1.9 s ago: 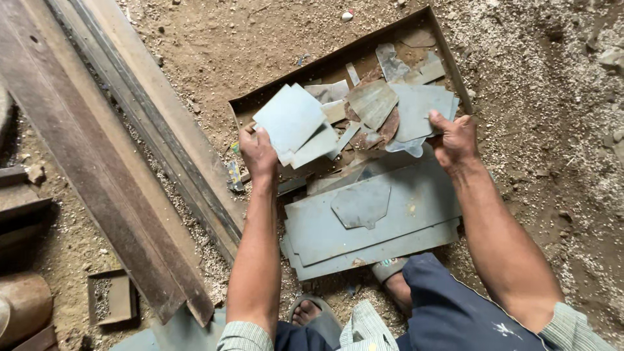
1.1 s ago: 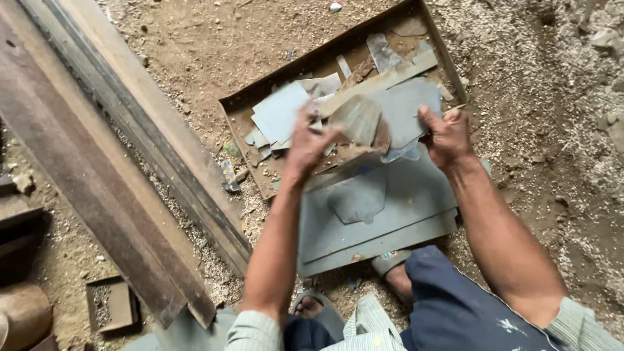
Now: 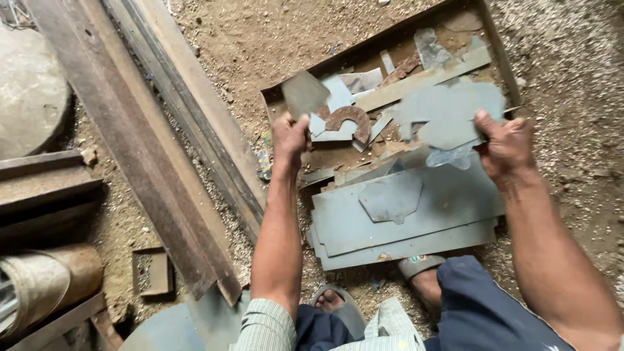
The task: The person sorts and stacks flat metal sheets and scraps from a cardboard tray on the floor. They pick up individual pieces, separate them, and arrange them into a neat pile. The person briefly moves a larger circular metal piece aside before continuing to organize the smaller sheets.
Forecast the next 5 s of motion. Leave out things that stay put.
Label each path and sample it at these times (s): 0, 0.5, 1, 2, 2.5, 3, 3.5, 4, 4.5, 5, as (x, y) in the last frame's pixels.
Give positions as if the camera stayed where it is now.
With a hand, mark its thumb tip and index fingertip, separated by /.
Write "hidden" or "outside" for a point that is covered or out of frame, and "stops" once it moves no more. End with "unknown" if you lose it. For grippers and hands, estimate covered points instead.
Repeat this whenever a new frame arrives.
tan pentagonal metal plate: (305, 94) (323, 105) stops
grey notched cut-out plate: (449, 115) (392, 144) (387, 165) (302, 142) (358, 145) (573, 107) outside outside outside outside
blue-grey notched cut-out plate: (449, 156) (403, 180) (415, 186) (376, 87) (374, 87) (374, 87) (374, 87) (367, 84) (480, 158) (491, 160)
left hand: (307, 113)/(304, 118) (361, 136)/(359, 129) (352, 159)/(349, 137) (282, 156)/(283, 147) (339, 160)/(336, 147) (314, 146)/(309, 139) (377, 113)/(353, 87) (363, 88)/(356, 90) (477, 186)/(476, 173) (475, 196)/(464, 174)
right hand: (478, 114)/(485, 117) (423, 137)/(423, 145) (404, 140)/(422, 148) (419, 111)/(413, 121) (389, 154)/(387, 162) (589, 137)/(585, 146) outside (600, 219)/(593, 223) (506, 185)/(501, 180) (524, 186)/(532, 204)

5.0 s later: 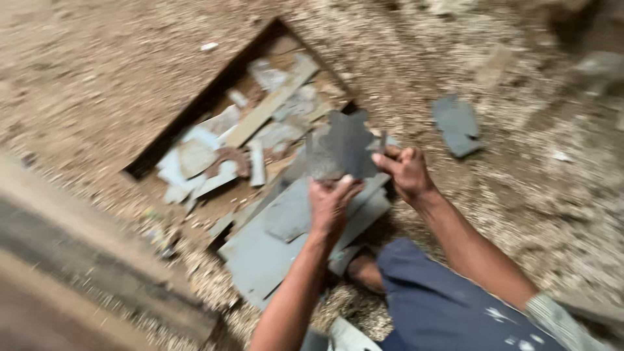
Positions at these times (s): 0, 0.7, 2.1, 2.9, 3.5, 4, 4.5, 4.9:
blue-grey notched cut-out plate: (344, 146) (444, 126) (379, 148) stops
stack of large blue-grey sheets: (294, 232) (294, 232) (301, 218) (310, 234) (232, 133) (168, 201) stops
large brown sheet with scraps: (278, 185) (278, 185) (278, 185) (278, 185) (278, 185) (283, 205) (239, 141) (173, 168)
left hand: (345, 180)/(332, 166) (247, 205)/(236, 196) (251, 290)/(219, 271) (245, 304)/(236, 288) (169, 201)/(151, 200) (245, 277)/(233, 267) (172, 216)/(160, 207) (241, 208)/(228, 199)
right hand: (379, 155)/(392, 166) (438, 150)/(445, 160) (361, 141)/(369, 125) (375, 175)/(372, 158) (302, 71)/(310, 64) (346, 152)/(349, 138) (311, 85)/(311, 78) (321, 130)/(327, 123)

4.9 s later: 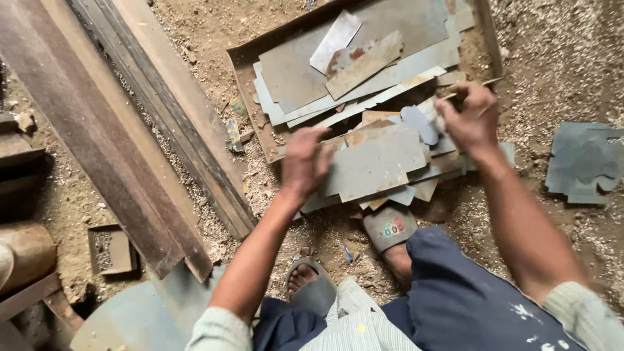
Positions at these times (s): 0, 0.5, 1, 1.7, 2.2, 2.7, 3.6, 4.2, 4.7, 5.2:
bunch of grey tabbed sheets: (375, 161) (369, 164) (378, 162) (356, 62) (310, 38) stops
bunch of small rusty metal scraps: hidden hidden hidden (384, 156) (384, 164) (377, 160) (377, 102) (350, 46) stops
long tapered metal sheet: hidden hidden hidden hidden hidden hidden (401, 145) (401, 141) (398, 155) (380, 133)
left hand: (327, 142)/(320, 127) (313, 117)/(318, 108) (358, 207)/(371, 171) (366, 150)/(353, 114) (381, 194)/(368, 159) (371, 189)/(354, 146) (357, 109)/(358, 88) (379, 184)/(371, 143) (386, 192)/(371, 147) (345, 153)/(361, 137)
right hand: (443, 101)/(453, 96) (406, 147)/(434, 118) (421, 150)/(431, 154) (417, 45)/(434, 27) (405, 168)/(418, 136) (400, 160)/(417, 141) (404, 81)/(407, 79) (441, 158)/(456, 141) (441, 167)/(446, 165) (480, 129)/(482, 131)

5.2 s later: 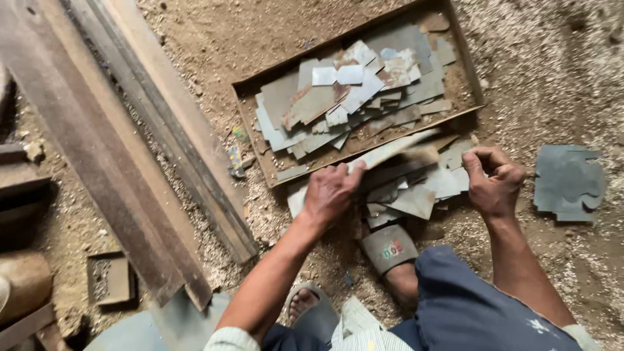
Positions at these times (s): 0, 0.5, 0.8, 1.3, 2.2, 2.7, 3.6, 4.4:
long tapered metal sheet: (375, 158) (404, 64) (430, 89) (422, 102) stops
bundle of long rusty blue strips: hidden hidden hidden (380, 161) (371, 170) (359, 171) (358, 140) (344, 118)
left hand: (344, 177)/(358, 162) (368, 93)/(386, 72) (380, 121)/(380, 87) (357, 127)/(362, 106) (363, 197)/(351, 164) (349, 183)/(349, 175) (334, 153)/(334, 141) (362, 189)/(352, 165)
right hand: (468, 153)/(469, 155) (498, 139)/(494, 142) (468, 155)/(468, 154) (422, 121)/(437, 127) (379, 198)/(398, 183) (378, 182)/(377, 168) (380, 140)/(371, 133) (386, 195)/(412, 179)

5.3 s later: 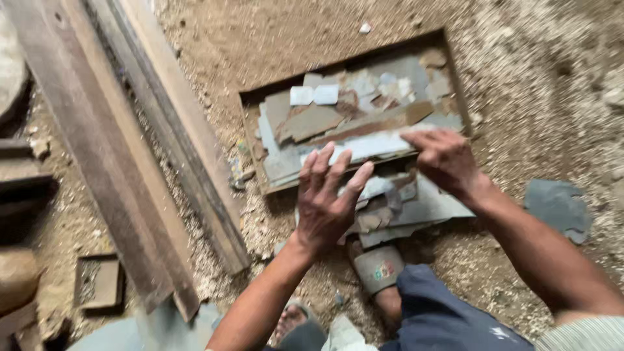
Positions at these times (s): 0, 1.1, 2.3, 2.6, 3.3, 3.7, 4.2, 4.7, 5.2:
bundle of shiny metal strips: (371, 147) (387, 78) stops
bunch of mixed metal offcuts: (385, 200) (367, 208) (348, 144) (326, 110) (332, 112) (328, 117) stops
long notched grey metal strips: (419, 210) (419, 210) (419, 210) (419, 210) (419, 210) (419, 210) (370, 217) (364, 209) (373, 205)
left hand: (353, 182)/(362, 165) (361, 236)/(353, 192) (348, 174)/(346, 139) (318, 149)/(316, 115) (285, 122)/(288, 99) (328, 157)/(327, 139) (343, 239)/(357, 216) (337, 225)/(344, 192) (333, 224)/(351, 194)
right hand: (413, 146)/(408, 138) (374, 215)/(385, 202) (361, 133)/(382, 139) (347, 104)/(362, 97) (434, 179)/(433, 175) (408, 196)/(413, 189) (378, 238)/(397, 229) (373, 225)/(391, 213) (377, 221)/(397, 213)

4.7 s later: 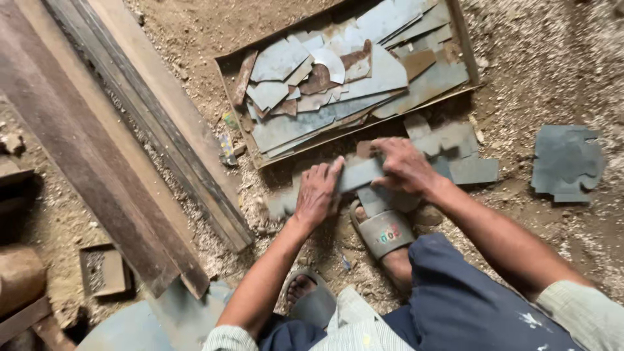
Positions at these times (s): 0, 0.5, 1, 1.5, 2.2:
long notched grey metal strips: (366, 173) (375, 167) (395, 121) (383, 92) (376, 105)
left hand: (338, 191)/(342, 156) (334, 190)/(350, 157) (336, 160)/(346, 119) (336, 135)/(329, 103) (327, 136)/(323, 116)
right hand: (375, 187)/(393, 173) (379, 183)/(399, 172) (385, 143)/(407, 124) (389, 105)/(408, 96) (458, 92)/(464, 74)

